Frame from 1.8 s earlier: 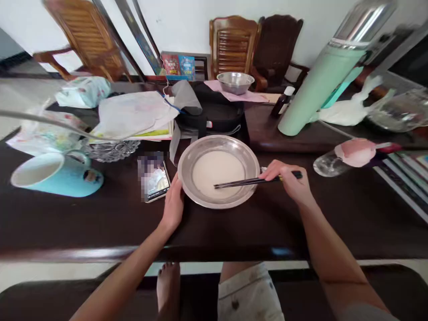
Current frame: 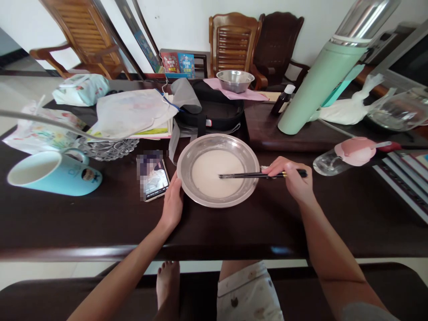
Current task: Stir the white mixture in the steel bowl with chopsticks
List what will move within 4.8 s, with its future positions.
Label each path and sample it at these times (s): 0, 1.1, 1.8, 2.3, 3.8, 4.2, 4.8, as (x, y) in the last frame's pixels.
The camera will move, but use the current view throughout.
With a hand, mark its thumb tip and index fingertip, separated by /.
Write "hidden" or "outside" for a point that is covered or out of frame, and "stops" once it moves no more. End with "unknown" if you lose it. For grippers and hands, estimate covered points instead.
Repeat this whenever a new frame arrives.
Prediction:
pair of black chopsticks: (263, 175) (260, 174) (252, 173) (263, 174) (257, 171) (261, 173) (254, 176)
right hand: (284, 163)/(267, 177) (279, 166)/(264, 177) (272, 168)/(259, 177) (284, 163)/(268, 177) (277, 165)/(263, 175) (279, 164)/(264, 176) (275, 167)/(260, 179)

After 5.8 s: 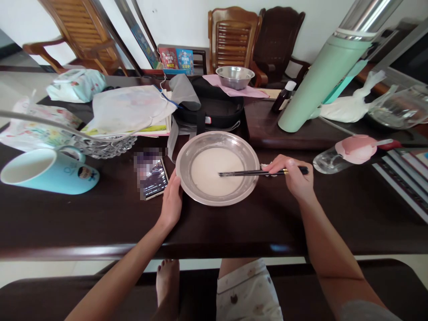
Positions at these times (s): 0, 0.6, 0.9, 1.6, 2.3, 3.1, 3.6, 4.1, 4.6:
pair of black chopsticks: (263, 172) (252, 174) (258, 175) (261, 179) (261, 174) (253, 173) (258, 166) (271, 170) (266, 172)
left hand: (179, 174)/(187, 163) (179, 174)/(188, 164) (176, 176)/(182, 169) (179, 184)/(181, 177) (179, 188)/(182, 178) stops
right hand: (285, 160)/(268, 174) (274, 167)/(260, 176) (280, 163)/(263, 176) (283, 161)/(267, 177) (282, 162)/(265, 176) (274, 165)/(260, 175) (276, 162)/(262, 171) (305, 158)/(283, 170) (285, 159)/(280, 167)

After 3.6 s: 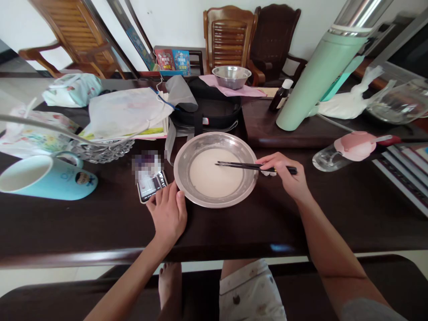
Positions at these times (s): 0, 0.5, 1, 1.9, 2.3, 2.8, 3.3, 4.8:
pair of black chopsticks: (256, 167) (270, 170) (265, 172) (254, 174) (252, 173) (258, 169) (265, 170) (260, 169)
right hand: (275, 162)/(260, 171) (303, 158)/(282, 170) (283, 159)/(279, 167) (270, 163)/(272, 172) (266, 166)/(264, 173) (272, 161)/(266, 170) (282, 156)/(271, 170) (274, 160)/(262, 166)

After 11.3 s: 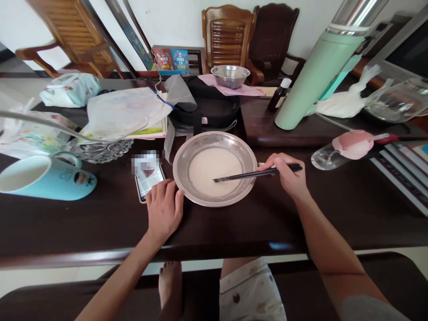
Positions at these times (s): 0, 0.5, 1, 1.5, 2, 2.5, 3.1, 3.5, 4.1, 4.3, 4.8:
pair of black chopsticks: (257, 174) (252, 173) (254, 168) (253, 174) (248, 172) (255, 168) (252, 176) (251, 176) (249, 168) (256, 173) (248, 174)
left hand: (179, 190)/(180, 186) (177, 183)/(181, 171) (181, 185)/(186, 174) stops
right hand: (273, 159)/(261, 169) (268, 162)/(258, 171) (268, 160)/(258, 169) (268, 162)/(258, 172) (262, 166)/(253, 173) (268, 161)/(258, 168) (267, 163)/(256, 173) (266, 164)/(255, 173) (262, 166)/(252, 170) (271, 160)/(257, 170) (262, 166)/(252, 173)

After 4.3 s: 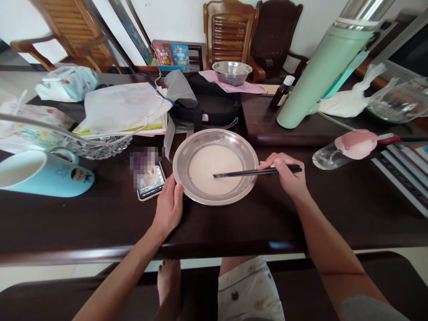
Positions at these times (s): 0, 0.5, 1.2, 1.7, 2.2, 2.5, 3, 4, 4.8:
pair of black chopsticks: (257, 172) (249, 172) (259, 169) (256, 173) (249, 174) (259, 172) (252, 174) (254, 165) (250, 168)
right hand: (273, 159)/(259, 168) (264, 164)/(254, 171) (274, 157)/(261, 166) (271, 160)/(259, 169) (264, 167)/(253, 173) (274, 158)/(261, 168) (267, 163)/(256, 171) (266, 161)/(255, 166) (264, 165)/(253, 169)

